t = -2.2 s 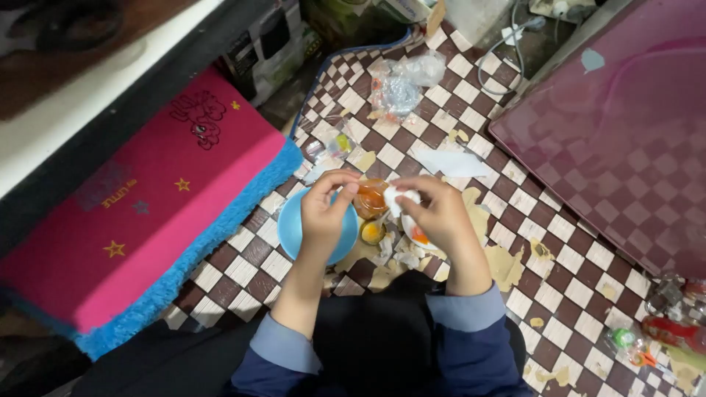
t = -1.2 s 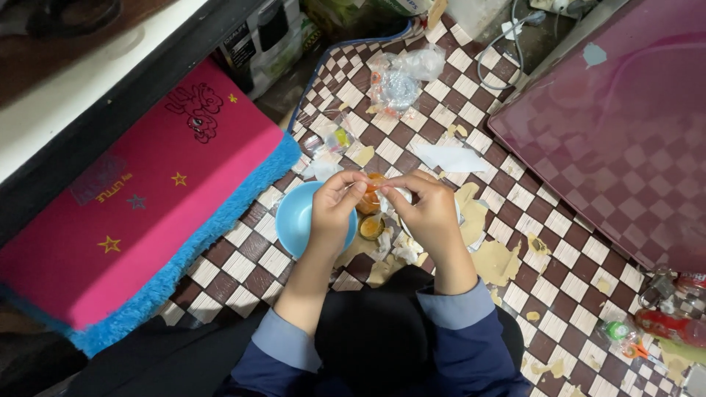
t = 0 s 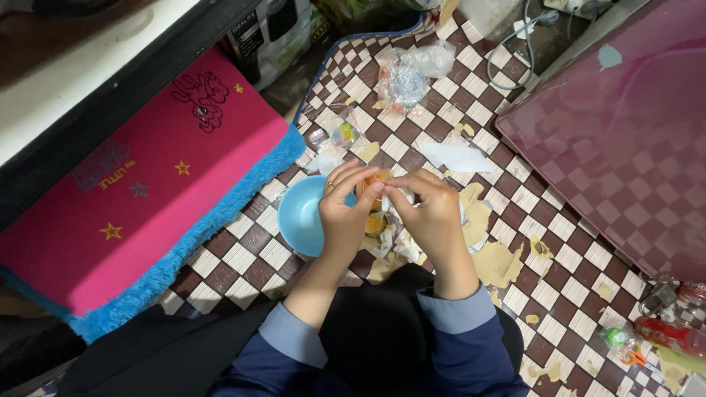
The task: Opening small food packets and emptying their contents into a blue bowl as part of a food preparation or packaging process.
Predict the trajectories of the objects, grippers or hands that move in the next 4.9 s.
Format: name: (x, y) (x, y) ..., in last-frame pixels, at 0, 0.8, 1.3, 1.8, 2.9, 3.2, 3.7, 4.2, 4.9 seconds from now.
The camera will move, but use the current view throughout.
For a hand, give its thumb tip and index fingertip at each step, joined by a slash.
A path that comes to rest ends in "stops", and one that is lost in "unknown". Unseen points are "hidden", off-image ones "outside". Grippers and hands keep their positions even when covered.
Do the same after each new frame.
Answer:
small clear packet of orange sauce: (377, 185) (385, 195) (388, 195) (387, 207) (288, 396) outside outside outside outside
crumpled white tissue: (402, 197) (426, 177) (421, 186) (429, 184) outside outside outside outside outside
left hand: (382, 183)/(375, 170) (387, 187)/(383, 177) (399, 196)/(393, 183) (395, 200)/(390, 182) (289, 395)/(292, 359) (293, 387)/(299, 350) outside/(291, 372) (277, 373)/(290, 345) (264, 381)/(280, 357)
right hand: (384, 187)/(384, 184) (431, 181)/(431, 165) (437, 189)/(421, 184) (446, 192)/(435, 178) outside outside outside outside outside

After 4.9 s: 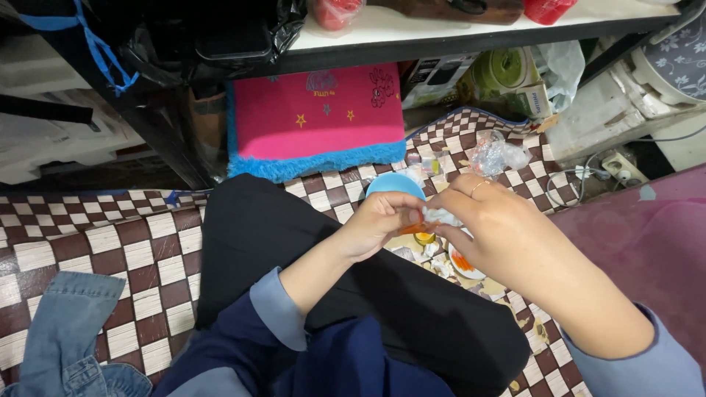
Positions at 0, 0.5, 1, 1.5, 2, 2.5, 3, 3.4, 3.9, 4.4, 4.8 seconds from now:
small clear packet of orange sauce: (415, 227) (418, 227) (430, 219) (417, 225) (397, 223) (386, 216) (418, 206) (440, 205) stops
crumpled white tissue: (440, 216) (440, 217) (446, 213) (432, 217) (413, 212) (436, 183) (470, 201) (442, 254) hidden hidden hidden
left hand: (420, 214)/(426, 213) (422, 214)/(434, 211) (424, 221)/(426, 208) (418, 215)/(413, 216) (393, 206)/(391, 214) (379, 205)/(375, 211) (411, 198)/(406, 201) (434, 197)/(429, 201) stops
right hand: (441, 230)/(436, 206) (440, 225)/(430, 206) (459, 212)/(437, 203) (434, 220)/(430, 208) (414, 214)/(416, 208) (417, 189)/(424, 185) (478, 198)/(470, 195) (443, 257)/(441, 250) (432, 256)/(439, 253) (458, 218)/(461, 197) (444, 205)/(446, 200)

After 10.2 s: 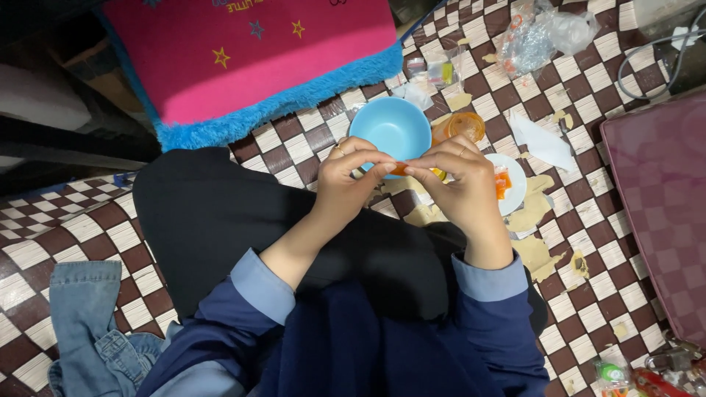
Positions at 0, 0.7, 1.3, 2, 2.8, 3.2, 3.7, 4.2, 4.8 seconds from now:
small clear packet of orange sauce: (399, 169) (401, 168) (398, 168) (399, 168) (397, 166) (395, 162) (382, 161) (378, 169) (374, 171)
crumpled white tissue: hidden hidden hidden hidden hidden hidden hidden (452, 192) (471, 185)
left hand: (394, 164)/(394, 162) (395, 163)/(395, 161) (397, 166)/(394, 163) (398, 168)/(396, 167) (392, 162)/(391, 161) (391, 161)/(390, 156) (378, 161)/(377, 156) (374, 173)/(375, 165) (371, 177)/(371, 171)
right hand: (405, 166)/(406, 165) (406, 164)/(408, 163) (402, 165)/(403, 166) (401, 169)/(404, 171) (404, 165)/(408, 164) (400, 165)/(405, 160) (462, 190)/(465, 185) (450, 192)/(453, 192) (478, 191)/(478, 182)

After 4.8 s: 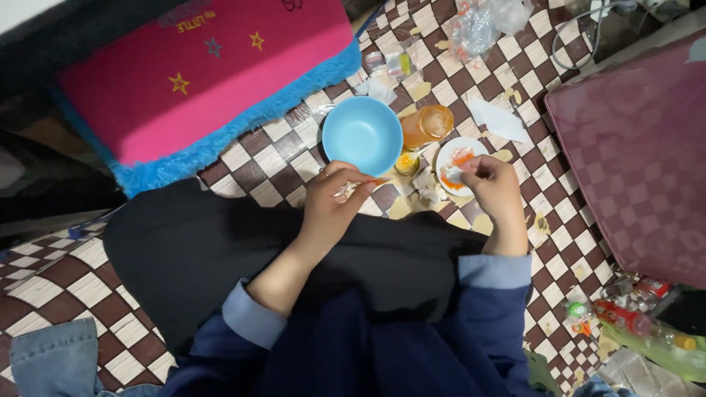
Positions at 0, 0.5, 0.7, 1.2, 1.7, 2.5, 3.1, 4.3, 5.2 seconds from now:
small clear packet of orange sauce: (377, 181) (440, 214) (447, 213) (435, 201) (419, 197) (421, 193) (423, 204) (411, 202) (396, 181)
crumpled white tissue: (456, 172) (439, 193) (449, 191) (445, 188) (447, 176) (440, 184) (431, 196) (417, 192) (400, 174)
left hand: (375, 187)/(375, 181) (436, 212)/(437, 209) (440, 215)/(441, 209) (429, 203)/(429, 195) (417, 195)/(412, 189) (417, 193)/(416, 190) (415, 198)/(414, 196) (412, 192)/(410, 193) (396, 173)/(396, 176)
right hand: (464, 177)/(462, 168) (442, 186)/(443, 178) (455, 186)/(457, 176) (454, 188)/(452, 178) (459, 191)/(472, 149) (448, 185)/(459, 170) (434, 195)/(451, 160) (417, 192)/(432, 163) (400, 173)/(404, 153)

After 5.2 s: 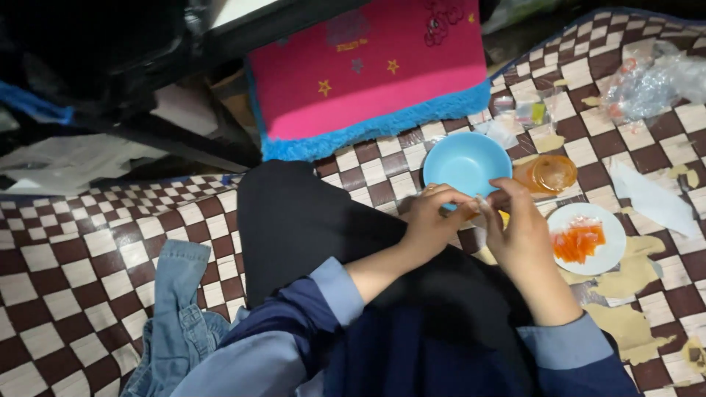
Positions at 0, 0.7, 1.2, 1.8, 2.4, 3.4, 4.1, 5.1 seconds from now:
small clear packet of orange sauce: (474, 210) (491, 219) (470, 213) (487, 220) (480, 216) (496, 204) (486, 204) (484, 203)
crumpled white tissue: (481, 204) (521, 215) (503, 221) hidden hidden hidden hidden hidden
left hand: (477, 202)/(476, 205) (489, 209)/(488, 206) (475, 207)/(474, 205) (486, 214)/(489, 214) (489, 217)/(489, 217) (497, 216)/(492, 208) (482, 209)/(479, 207) (485, 201)/(479, 201)
right hand: (482, 204)/(491, 183) (540, 202)/(582, 194) (514, 210)/(535, 192) (505, 224)/(500, 215) (495, 227)/(499, 223) (501, 220)/(510, 220) (490, 218)/(491, 214) (479, 220)/(484, 210)

